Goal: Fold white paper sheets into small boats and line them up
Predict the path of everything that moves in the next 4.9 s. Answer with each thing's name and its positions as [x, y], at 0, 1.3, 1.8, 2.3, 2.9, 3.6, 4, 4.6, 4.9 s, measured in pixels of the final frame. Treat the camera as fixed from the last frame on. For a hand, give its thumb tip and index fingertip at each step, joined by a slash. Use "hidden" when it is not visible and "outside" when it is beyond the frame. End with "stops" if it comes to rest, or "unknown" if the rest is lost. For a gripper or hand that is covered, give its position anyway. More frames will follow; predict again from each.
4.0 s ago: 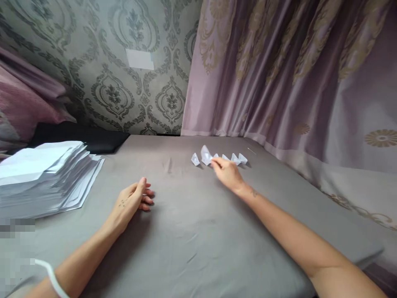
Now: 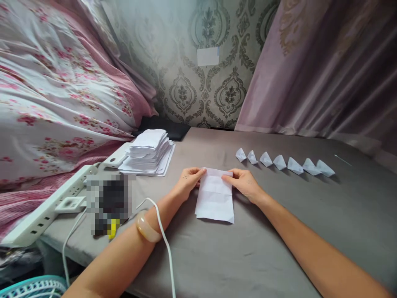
long creased white paper sheet: [215, 195] [139, 143] [140, 140] [140, 138] [148, 140] stops
small white paper sheet: hidden hidden hidden hidden [165, 121] [214, 187] [217, 177] [219, 185] [217, 179]
right hand: [224, 175]/[224, 174] [136, 145]/[144, 146] [143, 143]/[147, 146] [147, 137]/[142, 136] [172, 118]/[170, 117] [226, 175]/[222, 171] [227, 175]/[226, 171] [236, 189]/[227, 189] [229, 181]/[232, 191]

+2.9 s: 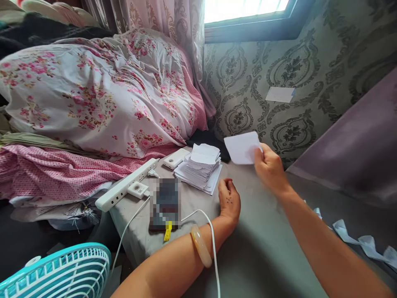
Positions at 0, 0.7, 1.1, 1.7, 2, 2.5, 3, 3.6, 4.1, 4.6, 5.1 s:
small white paper sheet: [243, 148] [273, 237] [283, 229] [279, 238] [276, 229] [275, 227] [275, 231] [286, 235] [285, 235] [290, 233] [289, 233]
left hand: [229, 182]/[231, 181] [261, 220]/[258, 216] [273, 212]/[263, 206] [257, 229]/[269, 231] [265, 226]/[256, 231] [263, 228]/[271, 223] [270, 235]/[269, 217] [286, 222]/[280, 225] [284, 226]/[277, 222] [288, 230]/[279, 229] [286, 228]/[280, 225]
right hand: [254, 150]/[247, 146] [294, 230]/[287, 223] [301, 234]/[293, 225] [303, 255]/[290, 249] [294, 239]/[295, 254] [287, 236]/[286, 224] [284, 228]/[280, 217] [297, 232]/[281, 228] [297, 233]/[289, 219] [301, 237]/[290, 232] [304, 238]/[288, 226]

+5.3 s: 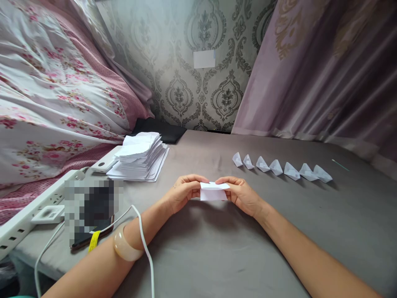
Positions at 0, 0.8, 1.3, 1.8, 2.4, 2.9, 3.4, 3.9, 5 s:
small white paper sheet: [213, 190] [218, 191] [225, 192] [221, 189] [225, 189] [225, 185] [212, 184] [210, 184] [209, 181]
left hand: [205, 185]/[208, 183] [212, 183]/[211, 186] [223, 184]/[221, 189] [214, 187]/[216, 184] [224, 197]/[220, 188] [225, 191]/[220, 186] [205, 185]/[204, 180] [199, 186]/[205, 185] [206, 188]/[206, 191]
right hand: [221, 185]/[217, 184] [220, 180]/[216, 182] [228, 180]/[224, 183] [226, 182]/[223, 183] [230, 176]/[229, 188] [234, 170]/[225, 183] [228, 189]/[220, 181] [223, 202]/[214, 191] [221, 187]/[220, 193]

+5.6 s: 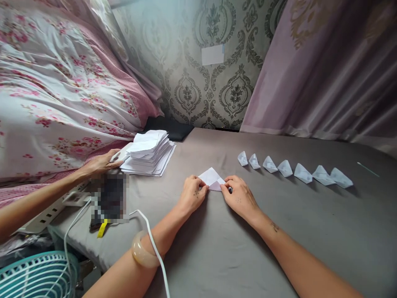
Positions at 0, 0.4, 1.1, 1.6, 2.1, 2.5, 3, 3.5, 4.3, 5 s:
left hand: [207, 186]/[207, 189] [207, 186]/[205, 189] [208, 186]/[206, 187] [205, 187]/[201, 175] [198, 181]/[198, 173] [207, 203]/[211, 194] [200, 196]/[210, 196] [208, 188]/[205, 192] [205, 186]/[203, 186] [207, 199]/[217, 199]
right hand: [223, 185]/[223, 191] [223, 185]/[225, 191] [224, 187]/[218, 185] [209, 200]/[211, 196] [210, 197]/[211, 194] [216, 186]/[212, 186] [222, 195]/[212, 195] [227, 198]/[215, 198] [228, 200]/[211, 195] [217, 205]/[214, 204]

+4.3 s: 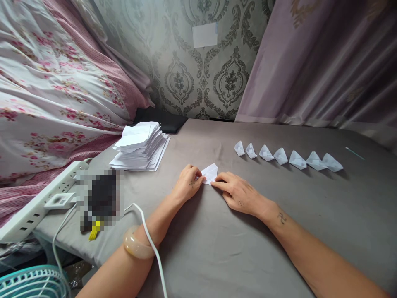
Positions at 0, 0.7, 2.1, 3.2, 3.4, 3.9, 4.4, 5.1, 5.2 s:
small white paper sheet: [210, 174] [214, 174] [213, 179] [214, 178] [214, 177] [214, 178] [215, 181] [215, 176] [214, 175]
left hand: [203, 177]/[202, 178] [206, 191]/[216, 190] [207, 177]/[212, 173] [207, 176]/[201, 183] [209, 173]/[206, 171] [207, 169]/[206, 171] [212, 177]/[209, 180] [207, 178]/[206, 180] [207, 179]/[207, 182]
right hand: [227, 190]/[210, 187] [217, 196]/[214, 196] [219, 180]/[214, 174] [222, 177]/[224, 184] [220, 175]/[221, 171] [222, 176]/[219, 166] [226, 179]/[221, 178] [226, 178]/[223, 183] [224, 180]/[223, 184]

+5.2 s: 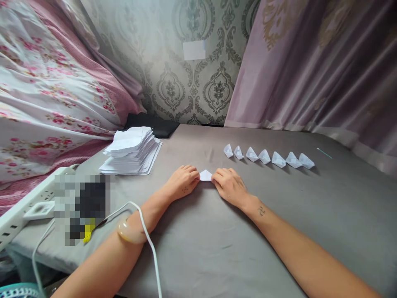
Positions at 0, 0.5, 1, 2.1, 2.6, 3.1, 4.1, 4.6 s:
small white paper sheet: [205, 175] [205, 176] [205, 176] [207, 175] [211, 170] [217, 167] [202, 166] [201, 166]
left hand: [198, 179]/[198, 182] [198, 177]/[192, 181] [196, 177]/[191, 181] [203, 181]/[205, 182] [203, 173]/[204, 176] [215, 180]/[213, 184] [200, 167]/[205, 165] [201, 166]/[205, 163]
right hand: [215, 180]/[213, 183] [216, 177]/[218, 182] [216, 178]/[220, 183] [221, 185]/[216, 187] [213, 174]/[213, 164] [216, 163]/[214, 166] [211, 172]/[205, 170] [211, 175]/[199, 162]

